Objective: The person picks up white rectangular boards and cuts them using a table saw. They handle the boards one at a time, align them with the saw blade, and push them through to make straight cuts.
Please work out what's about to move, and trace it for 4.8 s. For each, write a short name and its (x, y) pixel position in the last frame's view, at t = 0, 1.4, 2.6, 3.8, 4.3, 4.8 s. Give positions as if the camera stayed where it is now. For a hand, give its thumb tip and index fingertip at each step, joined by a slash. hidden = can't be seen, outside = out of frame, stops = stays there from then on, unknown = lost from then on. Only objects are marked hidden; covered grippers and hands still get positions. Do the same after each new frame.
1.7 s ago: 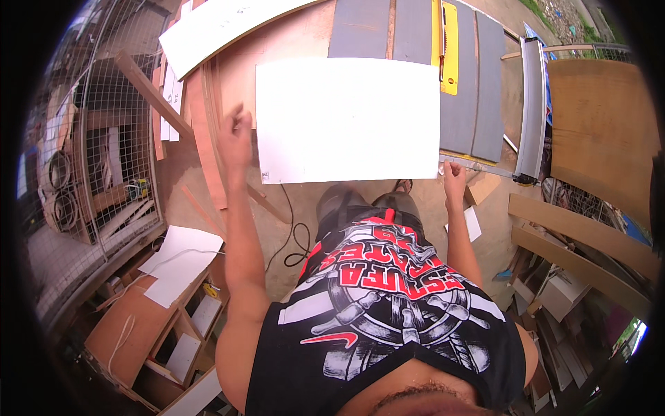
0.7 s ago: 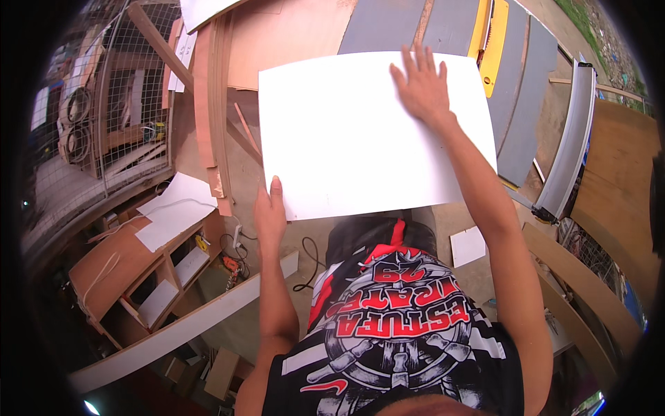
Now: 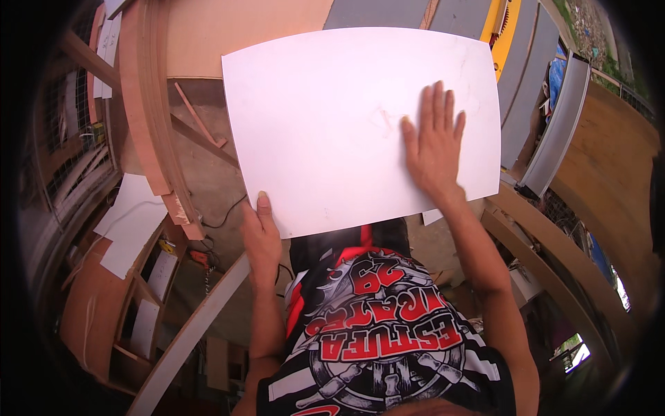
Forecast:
wide white board: (364, 127) (381, 127) (458, 138) (477, 133) (433, 111) (220, 61)
left hand: (262, 195)/(262, 201) (251, 193)/(248, 198) (360, 172)/(340, 166) (416, 136)/(392, 130) (325, 120)/(318, 129) (135, 148)/(145, 154)
right hand: (408, 123)/(429, 91) (423, 188)/(449, 153) (510, 180)/(502, 177) (503, 197)/(493, 183) (486, 192)/(478, 175) (380, 107)/(377, 120)

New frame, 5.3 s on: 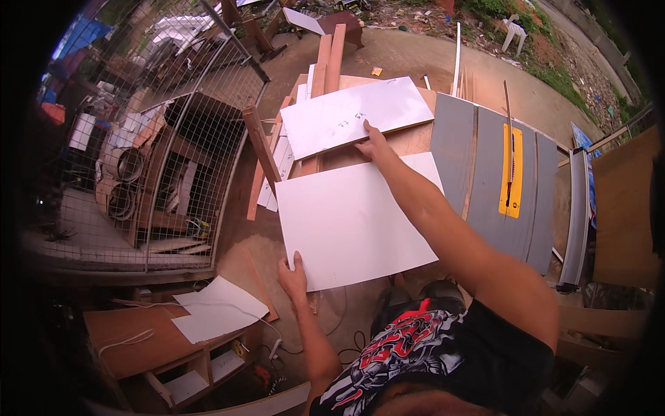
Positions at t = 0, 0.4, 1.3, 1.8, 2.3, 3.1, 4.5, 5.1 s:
wide white board: (355, 222) (355, 220) (472, 227) stops
narrow white board with handwritten numbers: (355, 115) (391, 112) (534, 251) (532, 245) (535, 247) hidden hidden hidden
left hand: (298, 253)/(289, 258) (294, 251)/(284, 255) (476, 266)/(469, 234) (468, 257)/(467, 232) (474, 258)/(464, 230) unknown
right hand: (364, 119)/(360, 123) (394, 125)/(395, 119) (524, 263)/(522, 256) (522, 263)/(513, 264) (544, 270)/(537, 274) (523, 268)/(517, 265) (514, 264)/(508, 262) (499, 275)/(493, 273)

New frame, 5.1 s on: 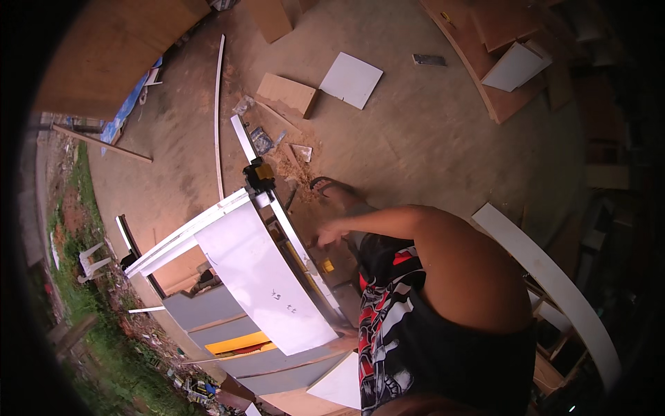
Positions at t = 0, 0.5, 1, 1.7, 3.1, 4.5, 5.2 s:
narrow white board with handwritten numbers: hidden (271, 277) (274, 271) (271, 282) (269, 302) (266, 308) (268, 313)
right hand: (315, 250)/(317, 250) (337, 276)/(343, 258) (343, 256)/(344, 253) (341, 248)/(343, 246) (343, 244)/(341, 241) (340, 242)/(341, 241) (338, 245)/(335, 243)

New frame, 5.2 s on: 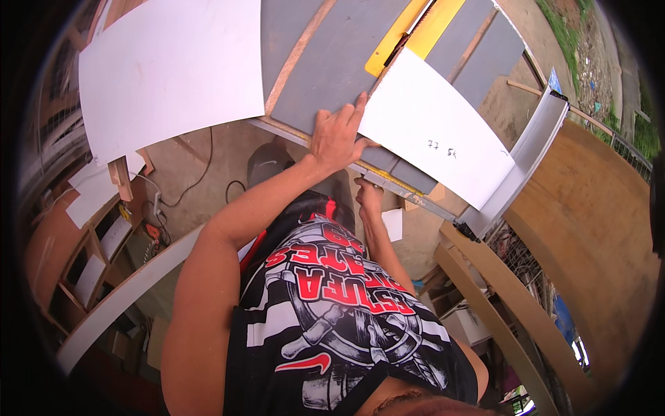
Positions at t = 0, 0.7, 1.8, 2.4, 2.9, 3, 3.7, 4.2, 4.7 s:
narrow white board with handwritten numbers: (434, 129) (430, 126) (427, 121) (427, 132) (427, 139) (427, 139) (427, 135) (424, 122) (423, 115)
left hand: (372, 141)/(363, 97) (373, 143)/(364, 97) (367, 149)/(365, 101) (354, 154)/(350, 117) (356, 158)/(345, 119) (355, 158)/(347, 119) (353, 156)/(350, 120) (355, 151)/(353, 114) (354, 147)/(357, 111)
right hand: (357, 180)/(362, 180) (359, 183)/(364, 179) (361, 186)/(366, 183) (355, 195)/(355, 196) (349, 212)/(349, 209) (349, 213)/(349, 210) (348, 228)/(348, 225) (349, 229)/(350, 222) (352, 214)/(353, 211)

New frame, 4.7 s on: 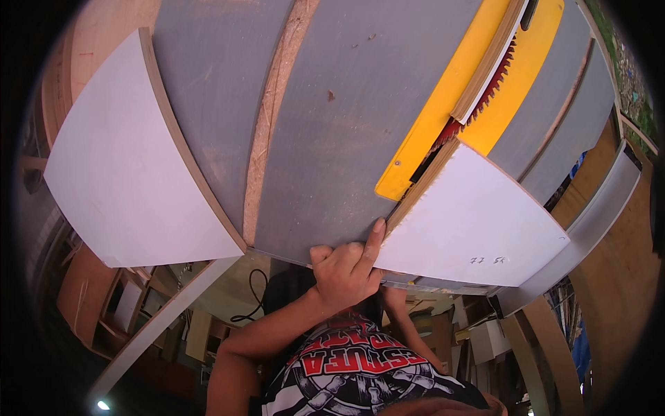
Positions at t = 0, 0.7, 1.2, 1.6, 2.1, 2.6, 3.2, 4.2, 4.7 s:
narrow white board with handwritten numbers: (471, 224) (471, 222) (469, 221) (469, 221) (469, 223) (470, 224) (470, 223) (461, 183) (456, 145)
left hand: (375, 261)/(377, 224) (378, 261)/(379, 224) (374, 259)/(378, 224) (373, 258)/(379, 224) (375, 258)/(380, 224) (378, 261)/(380, 225) (397, 267)/(376, 222) (370, 250)/(331, 203) (348, 226)/(317, 185)
right hand: (380, 275)/(382, 267) (389, 267)/(385, 260) (361, 280)/(375, 258) (358, 277)/(375, 252) (360, 278)/(376, 254) (369, 272)/(381, 255) (391, 282)/(395, 271) (425, 199)/(426, 194) (421, 182)/(424, 178)

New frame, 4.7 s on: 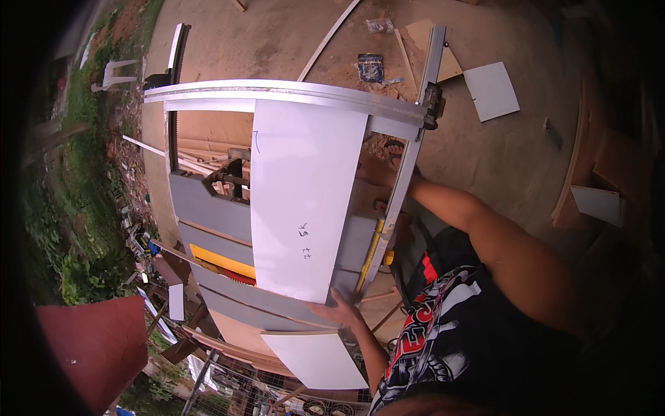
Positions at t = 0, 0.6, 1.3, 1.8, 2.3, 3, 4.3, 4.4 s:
narrow white board with handwritten numbers: (303, 200) (294, 211) (301, 203) (297, 238) (312, 261) (529, 235) hidden hidden
left hand: (338, 292)/(313, 305) (330, 290)/(307, 303) (339, 284)/(310, 298) (332, 295)/(309, 296) (316, 296)/(305, 286) (361, 296)/(362, 260) unknown
right hand: (362, 182)/(362, 174) (446, 152)/(445, 146) (347, 148)/(343, 143) (361, 254)/(349, 215) (399, 314)/(393, 275) (586, 266)/(588, 233) (614, 262)/(613, 256) (608, 261)/(607, 256)

